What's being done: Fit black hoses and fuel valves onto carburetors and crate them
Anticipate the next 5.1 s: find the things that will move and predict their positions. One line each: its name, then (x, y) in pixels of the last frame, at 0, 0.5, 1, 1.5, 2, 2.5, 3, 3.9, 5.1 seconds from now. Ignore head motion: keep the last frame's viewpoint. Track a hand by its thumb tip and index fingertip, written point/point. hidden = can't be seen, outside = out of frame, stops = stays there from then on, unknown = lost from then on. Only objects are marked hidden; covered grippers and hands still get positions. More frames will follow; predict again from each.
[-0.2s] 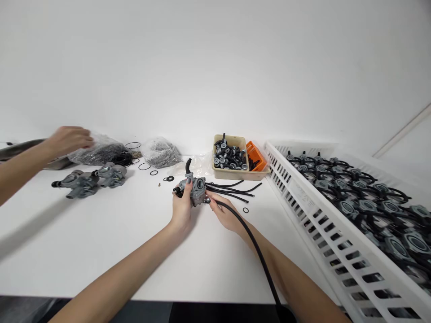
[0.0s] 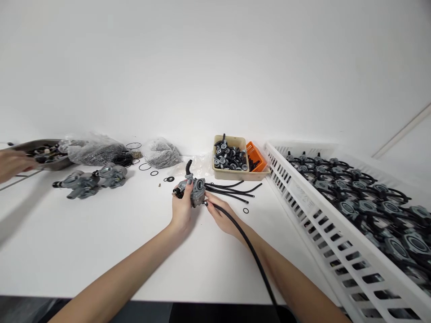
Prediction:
grey metal carburetor: (196, 192) (196, 190) (202, 193) (202, 194) (203, 194) (206, 203) (211, 200) (194, 186) (197, 188)
long black rubber hose: (251, 245) (252, 232) (229, 174) (220, 171) (211, 170) (187, 178) (190, 206) (204, 190) (206, 194)
left hand: (190, 181)/(193, 181) (189, 179)/(195, 181) (193, 180)/(202, 184) (193, 178)/(206, 184) (182, 176)/(205, 179) (194, 180)/(210, 189) (203, 184)/(217, 189) (200, 182)/(188, 174) (200, 184)/(191, 176)
right hand: (208, 201)/(199, 188) (211, 197)/(207, 208) (210, 196)/(220, 190) (210, 197)/(217, 187) (210, 203)/(217, 185) (208, 222)/(210, 178) (216, 214)/(216, 173) (212, 200)/(208, 199) (216, 197)/(216, 197)

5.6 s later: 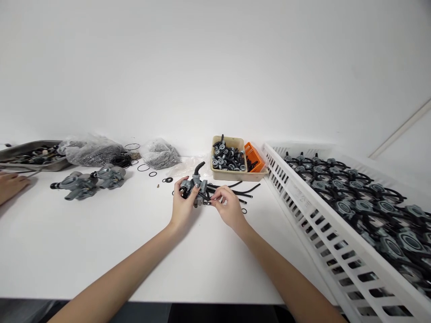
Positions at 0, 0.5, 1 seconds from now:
grey metal carburetor: (195, 190) (200, 193) (202, 197)
left hand: (198, 185)/(189, 178) (203, 188)/(196, 180) (195, 182)/(202, 186)
right hand: (213, 201)/(212, 201) (203, 203)/(210, 182) (213, 192)/(214, 181)

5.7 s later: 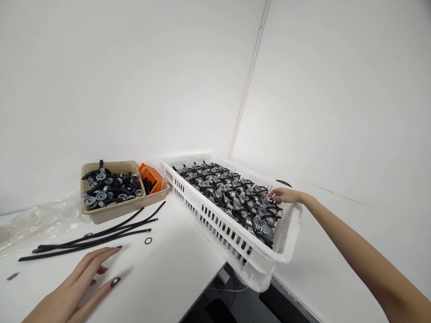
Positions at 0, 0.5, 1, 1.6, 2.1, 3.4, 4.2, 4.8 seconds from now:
right hand: (272, 200)/(268, 199) (264, 196)/(259, 192) (154, 292)/(139, 296) (115, 232)/(118, 244) (116, 231)/(118, 242) (115, 232)/(117, 243) (119, 228)/(120, 239) (117, 230)/(118, 243)

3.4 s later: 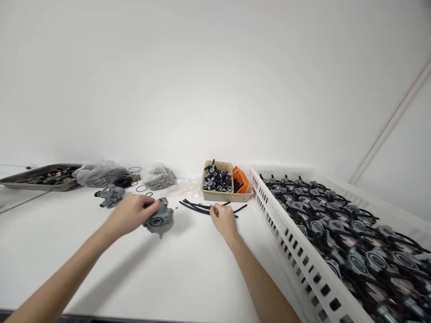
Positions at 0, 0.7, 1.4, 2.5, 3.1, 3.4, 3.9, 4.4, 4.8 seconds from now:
metal fuel valve with black elbow: hidden hidden hidden hidden hidden hidden (220, 188) (221, 189) (225, 200)
right hand: (213, 207)/(212, 214) (215, 205)/(214, 213) (214, 206)/(213, 215) (215, 207)/(214, 216) (214, 208)/(214, 215) (216, 206)/(215, 213) (218, 190)/(218, 189) (218, 188)/(219, 187) (226, 195)/(228, 196)

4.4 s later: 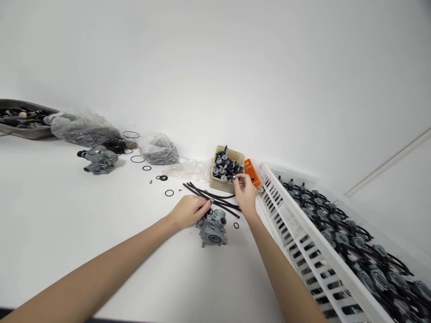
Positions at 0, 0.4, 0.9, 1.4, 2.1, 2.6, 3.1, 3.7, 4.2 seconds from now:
metal fuel valve with black elbow: (239, 180) (242, 193) (234, 197) (229, 199) stops
left hand: (211, 201)/(200, 213) (215, 231)/(222, 202) (219, 238)/(224, 213) (219, 219)/(218, 210) stops
right hand: (236, 178)/(236, 177) (245, 188)/(245, 188) (234, 197)/(230, 193) (229, 198)/(226, 195) (227, 199)/(225, 196) stops

